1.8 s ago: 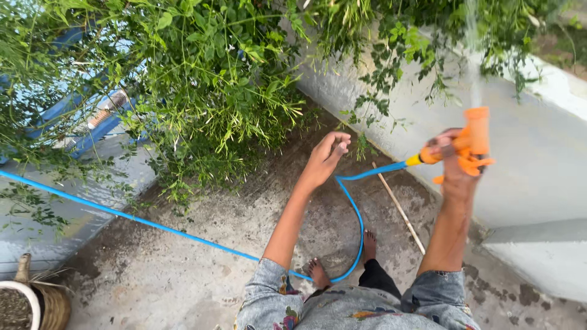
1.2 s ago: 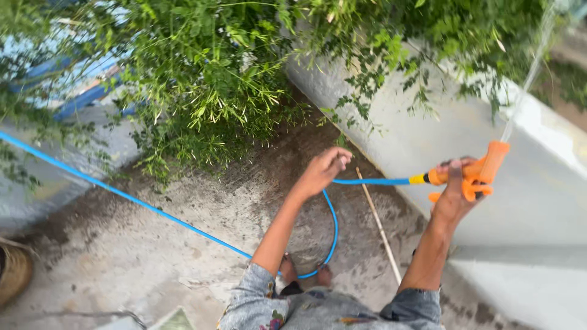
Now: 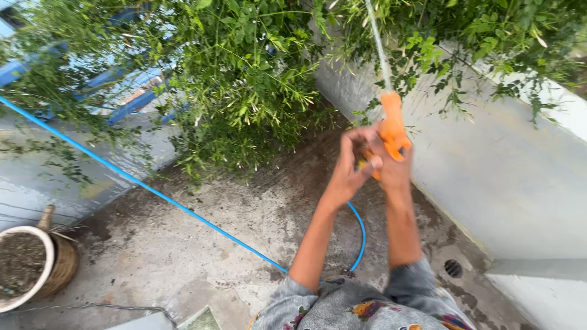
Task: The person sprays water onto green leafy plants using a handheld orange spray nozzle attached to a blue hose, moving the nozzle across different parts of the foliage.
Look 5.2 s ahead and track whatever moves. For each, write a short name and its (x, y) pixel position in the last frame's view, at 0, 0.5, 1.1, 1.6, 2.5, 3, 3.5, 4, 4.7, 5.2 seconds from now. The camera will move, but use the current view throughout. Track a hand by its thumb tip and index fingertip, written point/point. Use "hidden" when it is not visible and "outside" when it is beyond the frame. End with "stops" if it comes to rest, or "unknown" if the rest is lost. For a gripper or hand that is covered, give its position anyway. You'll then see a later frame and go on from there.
orange spray nozzle on blue hose: (392, 131) (376, 138) (324, 140) (380, 139) (534, 197) (511, 191) (445, 156) (364, 136) (297, 136) (333, 129)
left hand: (377, 158)/(369, 132) (347, 148)/(365, 133) (304, 157)/(317, 134) (355, 156)/(367, 133) (499, 193)/(503, 180) (485, 188)/(493, 176) (420, 163)/(432, 147) (341, 152)/(352, 131) (277, 163)/(287, 138) (310, 147)/(324, 126)
right hand: (371, 133)/(374, 131) (354, 139)/(358, 139) (310, 149)/(312, 147) (358, 146)/(361, 145) (501, 190)/(506, 186) (487, 185)/(491, 181) (422, 158)/(422, 155) (346, 143)/(347, 141) (285, 152)/(283, 148) (314, 141)/(318, 137)

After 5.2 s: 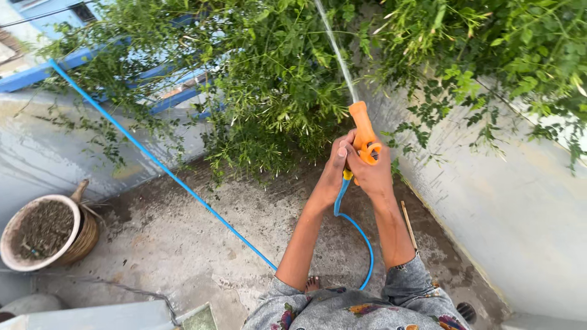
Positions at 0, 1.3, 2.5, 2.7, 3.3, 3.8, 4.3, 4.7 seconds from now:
orange spray nozzle on blue hose: (364, 136) (507, 156) outside outside (551, 244) (564, 252) (549, 243) (566, 241)
left hand: (340, 148)/(355, 132) (391, 153)/(397, 141) (416, 162)/(424, 155) (416, 164)/(424, 156) (413, 170)/(422, 163) (416, 176)/(424, 169) (415, 176)/(423, 170) (400, 172)/(409, 165)
right hand: (344, 144)/(349, 141) (481, 155)/(492, 152) outside (573, 224)/(586, 226) (529, 234)/(539, 232) (537, 238)/(547, 240) (521, 233)/(531, 235) (527, 231)/(538, 229)

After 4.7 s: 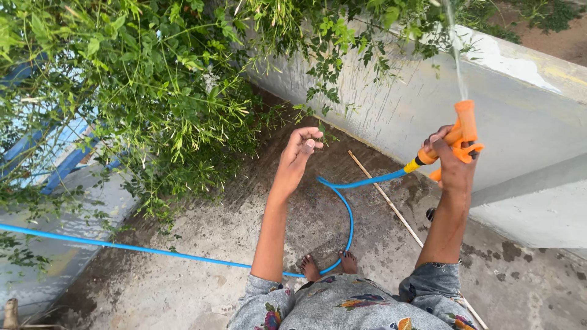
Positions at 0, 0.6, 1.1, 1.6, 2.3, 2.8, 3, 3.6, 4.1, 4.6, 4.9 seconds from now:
orange spray nozzle on blue hose: (459, 137) (412, 153) (423, 179) (412, 184) (369, 206) (349, 203) (346, 201) (346, 194) (355, 173) (362, 148) (367, 132)
leafy vine sprig: (320, 130) (320, 130) (320, 130) (322, 124) (252, 122) (231, 137) (235, 143) (237, 141) (234, 138) (237, 138) (237, 142)
left hand: (311, 142)/(317, 131) (310, 140)/(315, 135) (322, 139)/(308, 128) (325, 120)/(323, 122) (247, 115)/(253, 113) (226, 127)/(229, 123) (235, 129)/(228, 129) (235, 125)/(240, 126) (234, 127)/(232, 124) (239, 130)/(235, 133) (237, 133)/(233, 136)
right hand: (430, 141)/(437, 136) (397, 162)/(399, 155) (409, 188)/(408, 179) (399, 193)/(400, 191) (362, 220)/(361, 216) (343, 219)/(344, 216) (341, 214)/(341, 211) (343, 205)/(342, 202) (347, 188)/(346, 182) (354, 162)/(352, 154) (355, 144)/(357, 135)

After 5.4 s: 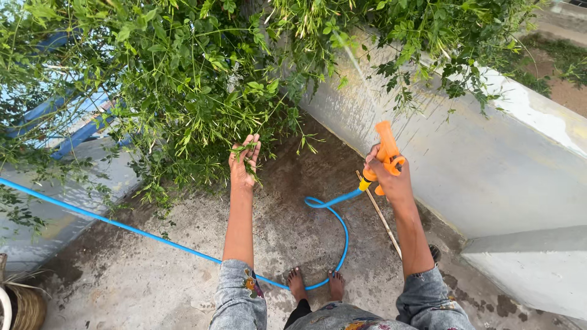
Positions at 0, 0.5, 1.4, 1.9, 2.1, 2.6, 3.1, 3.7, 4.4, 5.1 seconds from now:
orange spray nozzle on blue hose: (386, 152) (406, 143) (371, 148) (379, 150) (384, 153) (386, 171) (314, 179) (331, 177) (297, 223) (348, 180)
leafy vine sprig: (245, 152) (243, 156) (284, 157) (307, 158) stops
left hand: (246, 145)/(241, 147) (244, 144)/(239, 147) (238, 163)/(237, 161) (258, 136)/(269, 134) (263, 141)/(273, 140) (260, 154)/(267, 152) (223, 148)/(224, 137) (201, 133)/(208, 119) (199, 131)/(206, 115) (194, 131)/(201, 113)
right hand: (370, 160)/(372, 154) (385, 148)/(389, 145) (356, 155)/(358, 153) (359, 159)/(361, 155) (368, 160)/(370, 156) (373, 176)/(375, 172) (308, 191)/(310, 189) (320, 196)/(320, 192) (295, 235)/(297, 233) (337, 193)/(337, 186)

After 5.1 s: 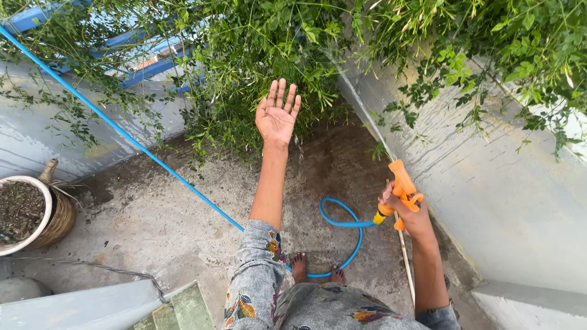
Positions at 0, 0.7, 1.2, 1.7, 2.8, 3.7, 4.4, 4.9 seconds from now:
orange spray nozzle on blue hose: (402, 187) (335, 208) (356, 166) (301, 205) (334, 200) (371, 193) (476, 188) (505, 194)
left hand: (264, 97)/(275, 81) (256, 104)/(267, 88) (244, 107)/(255, 90) (221, 116)/(230, 100) (255, 103)/(266, 88) (280, 94)/(293, 79) (301, 92)/(316, 78) (309, 92)/(324, 78)
right hand: (386, 197)/(388, 190) (327, 223)/(330, 222) (340, 179)/(343, 177) (299, 218)/(300, 214) (328, 211)/(329, 208) (361, 205)/(361, 202) (451, 189)/(457, 183) (481, 187)/(491, 186)

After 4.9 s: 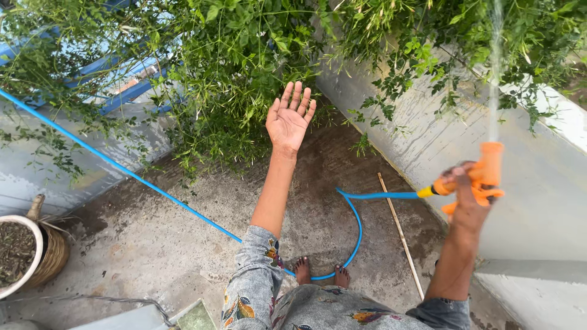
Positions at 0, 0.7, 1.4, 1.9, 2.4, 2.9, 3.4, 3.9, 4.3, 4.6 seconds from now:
orange spray nozzle on blue hose: (481, 175) (468, 195) (458, 208) (453, 210) (466, 223) (450, 238) (480, 261) (445, 269) (451, 264) (448, 257)
leafy vine sprig: (362, 144) (362, 144) (362, 144) (362, 144) (362, 144) (362, 144) (362, 144) (364, 150) (360, 167) (323, 159)
left hand: (278, 98)/(291, 83) (291, 100)/(304, 87) (302, 105)/(315, 95) (297, 106)/(308, 95) (313, 113)/(324, 104) (313, 135)/(323, 129) (350, 155)/(351, 153) (370, 148)/(359, 138) (361, 150)/(361, 149) (324, 147)/(320, 151)
right hand: (458, 171)/(466, 168) (444, 197)/(446, 192) (445, 210)/(445, 204) (436, 211)/(438, 206) (449, 223)/(454, 218) (433, 239)/(435, 235) (463, 259)/(468, 254) (435, 272)/(433, 268) (433, 268)/(433, 266) (431, 265)/(430, 259)

